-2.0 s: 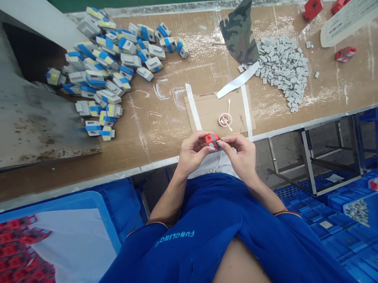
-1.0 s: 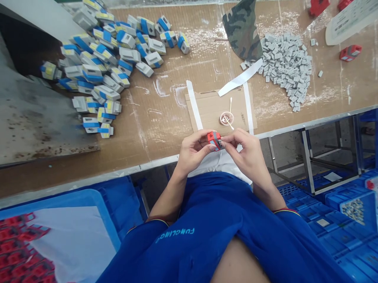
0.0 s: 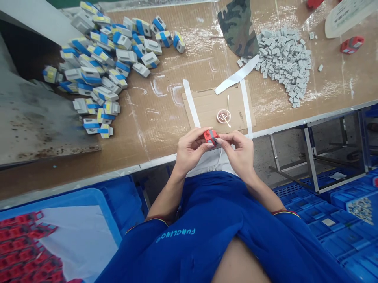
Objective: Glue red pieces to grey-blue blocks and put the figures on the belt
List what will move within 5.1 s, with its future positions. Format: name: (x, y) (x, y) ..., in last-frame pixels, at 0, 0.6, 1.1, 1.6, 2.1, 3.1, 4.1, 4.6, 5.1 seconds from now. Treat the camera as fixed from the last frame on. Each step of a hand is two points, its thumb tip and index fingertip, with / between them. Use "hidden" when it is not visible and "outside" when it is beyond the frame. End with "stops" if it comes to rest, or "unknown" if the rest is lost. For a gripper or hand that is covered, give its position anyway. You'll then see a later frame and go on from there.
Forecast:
red plastic piece with grey stripe: (210, 136) (213, 143) (214, 138) (212, 142) (215, 141) (213, 142) (213, 142) (212, 145) (213, 141)
left hand: (215, 146)/(212, 129) (217, 151)/(218, 137) (216, 148)/(216, 131) (215, 150)/(217, 136) (217, 150)/(219, 133) (215, 149)/(219, 135) (216, 151)/(219, 137) stops
right hand: (217, 138)/(216, 140) (213, 145)/(222, 149) (219, 143)/(219, 146) (217, 146)/(221, 149) (219, 145)/(224, 151) (219, 147)/(221, 154) (219, 147)/(224, 155) (216, 149)/(222, 157) (219, 148)/(223, 154)

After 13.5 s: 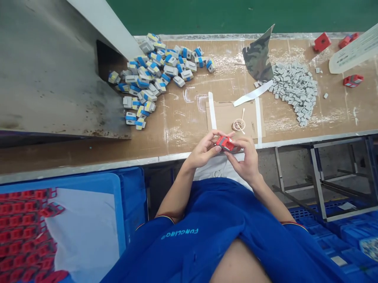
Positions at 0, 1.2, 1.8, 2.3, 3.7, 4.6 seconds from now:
red plastic piece with grey stripe: (225, 143) (227, 139) (225, 137) (225, 136) (223, 135) (224, 139)
cotton swab: (240, 129) (240, 129) (242, 122) (242, 121) (234, 130) (233, 135)
left hand: (223, 149)/(226, 138) (233, 147)/(229, 131) (231, 146)/(227, 130) (230, 146)/(226, 127) (230, 146)/(225, 127) (232, 146)/(223, 132)
right hand: (227, 152)/(229, 144) (243, 142)/(250, 133) (244, 124)/(240, 123) (242, 122)/(242, 125) (237, 130)/(237, 129) (233, 137)/(232, 137)

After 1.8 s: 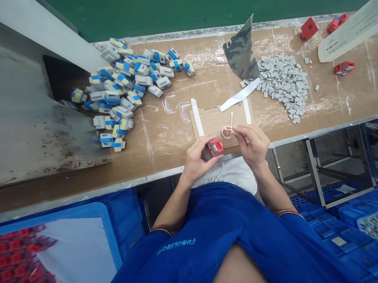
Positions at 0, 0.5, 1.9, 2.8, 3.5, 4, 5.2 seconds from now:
cotton swab: (231, 130) (231, 129) (222, 142) (222, 148) (223, 148) (224, 148) (225, 152)
right hand: (233, 132)/(229, 131) (231, 131)/(231, 134) (226, 142)/(226, 141) (222, 149)/(220, 151) (225, 150)/(224, 152) (226, 151)/(224, 152) (228, 153)/(227, 156)

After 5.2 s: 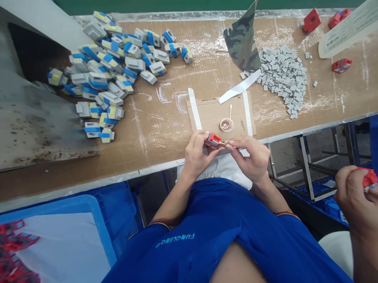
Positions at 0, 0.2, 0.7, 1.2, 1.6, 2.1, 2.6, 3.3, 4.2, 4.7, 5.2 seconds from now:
red plastic piece with grey stripe: (213, 141) (214, 141) (213, 140) (211, 140) (212, 141) (208, 163) (132, 182) (127, 175) (146, 153) (159, 154) (164, 159)
cotton swab: (224, 145) (225, 143) (223, 140) (235, 124) stops
grey block with blue and yellow bands: hidden hidden hidden hidden hidden hidden hidden hidden (169, 137) (184, 138) (185, 148)
left hand: (223, 148)/(212, 135) (222, 148)/(212, 135) (221, 148)/(212, 135) (221, 150)/(210, 134) (222, 152)/(210, 134) (214, 175)/(202, 160) (132, 196)/(127, 175) (122, 193)/(121, 168) (143, 166)/(147, 143) (153, 168)/(162, 142) (156, 174)/(168, 145)
right hand: (228, 146)/(226, 148) (227, 146)/(225, 146) (224, 143)/(223, 145) (243, 122)/(240, 124) (237, 136)/(244, 118) (211, 170)/(216, 149) (137, 128)/(117, 119) (126, 105)/(120, 98) (165, 142)/(158, 115) (182, 150)/(180, 127) (190, 164)/(192, 151)

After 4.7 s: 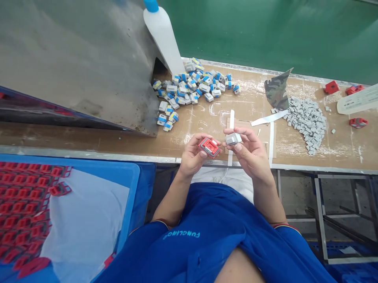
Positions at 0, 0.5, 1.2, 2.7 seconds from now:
red plastic piece with grey stripe: (209, 146) (211, 151) (219, 151) (220, 148)
left hand: (207, 154)/(209, 140) (208, 158)/(213, 143) (214, 154)/(223, 143) (220, 148)/(225, 143)
right hand: (234, 145)/(230, 132) (238, 155)/(238, 148) (231, 158)/(230, 136) (224, 155)/(224, 130)

